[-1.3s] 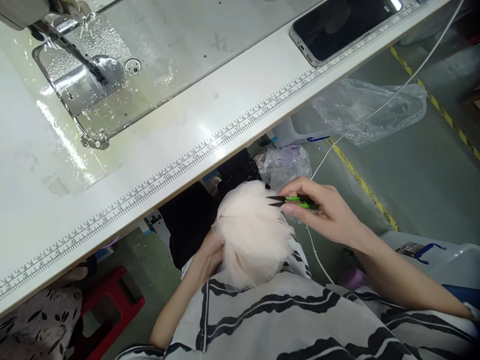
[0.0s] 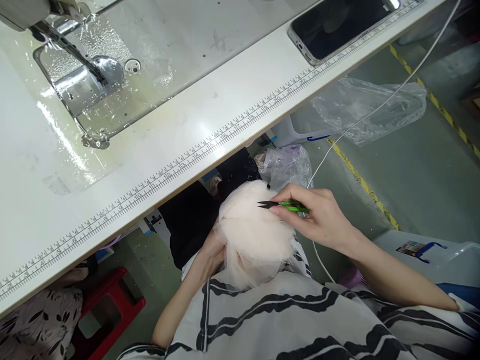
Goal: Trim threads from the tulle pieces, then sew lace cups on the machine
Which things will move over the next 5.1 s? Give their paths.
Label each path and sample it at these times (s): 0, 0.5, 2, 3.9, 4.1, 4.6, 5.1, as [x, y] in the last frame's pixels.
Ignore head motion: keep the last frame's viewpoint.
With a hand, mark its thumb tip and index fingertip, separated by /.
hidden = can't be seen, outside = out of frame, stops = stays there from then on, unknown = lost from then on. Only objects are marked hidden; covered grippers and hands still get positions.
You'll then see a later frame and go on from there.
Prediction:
pale pink tulle bundle: [254, 233] [256, 233] [257, 234] [256, 231] [251, 229] [245, 225] [246, 227]
green thread snips: [283, 206] [281, 200] [280, 204] [280, 192] [292, 180] [285, 217] [277, 218]
right hand: [274, 207]/[277, 206] [270, 203]/[275, 199] [270, 203]/[272, 206] [263, 193]/[271, 203] [275, 178]/[279, 186] [275, 224]/[264, 214] [261, 227]/[252, 217]

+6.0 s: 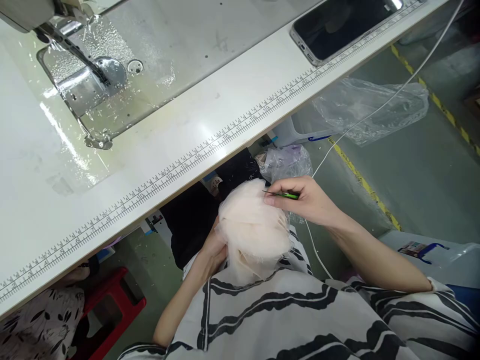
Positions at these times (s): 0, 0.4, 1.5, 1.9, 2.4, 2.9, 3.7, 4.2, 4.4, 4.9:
green thread snips: [283, 194] [296, 190] [289, 207] [287, 210] [290, 205] [294, 204] [285, 210] [293, 212] [290, 217] [291, 216]
left hand: [243, 224]/[232, 205] [242, 222]/[231, 203] [242, 225]/[233, 212] [242, 224]/[233, 208] [242, 223]/[234, 210] [242, 223]/[234, 218] [243, 223]/[235, 207] stops
right hand: [263, 200]/[266, 205] [283, 197]/[280, 182] [276, 209]/[279, 210] [277, 212]/[280, 207] [279, 208]/[283, 203] [282, 208]/[285, 204] [272, 211]/[276, 209] [281, 215]/[283, 210] [278, 221]/[281, 215] [281, 217]/[282, 215]

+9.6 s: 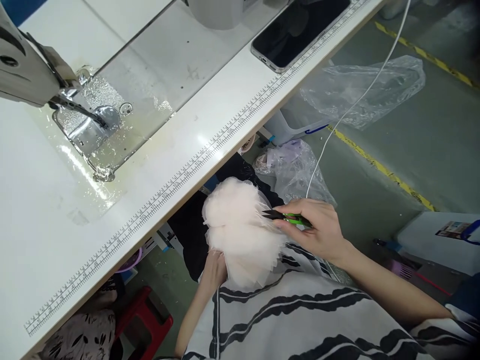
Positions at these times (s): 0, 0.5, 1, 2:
green thread snips: [287, 217] [279, 197] [291, 206] [296, 197]
right hand: [275, 220]/[278, 214] [260, 196]/[265, 201] [280, 210]/[277, 201] [281, 199]/[279, 192]

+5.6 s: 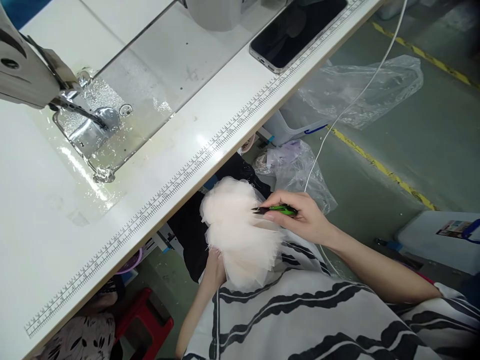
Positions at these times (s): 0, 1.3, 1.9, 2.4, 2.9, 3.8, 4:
green thread snips: [276, 210] [268, 222] [284, 221] [258, 227] [255, 229] [259, 205] [262, 212]
right hand: [264, 215]/[262, 211] [265, 224]/[265, 222] [274, 222]/[271, 213] [260, 226]/[245, 220] [246, 236]/[239, 228] [254, 212]/[244, 202] [258, 215]/[245, 207]

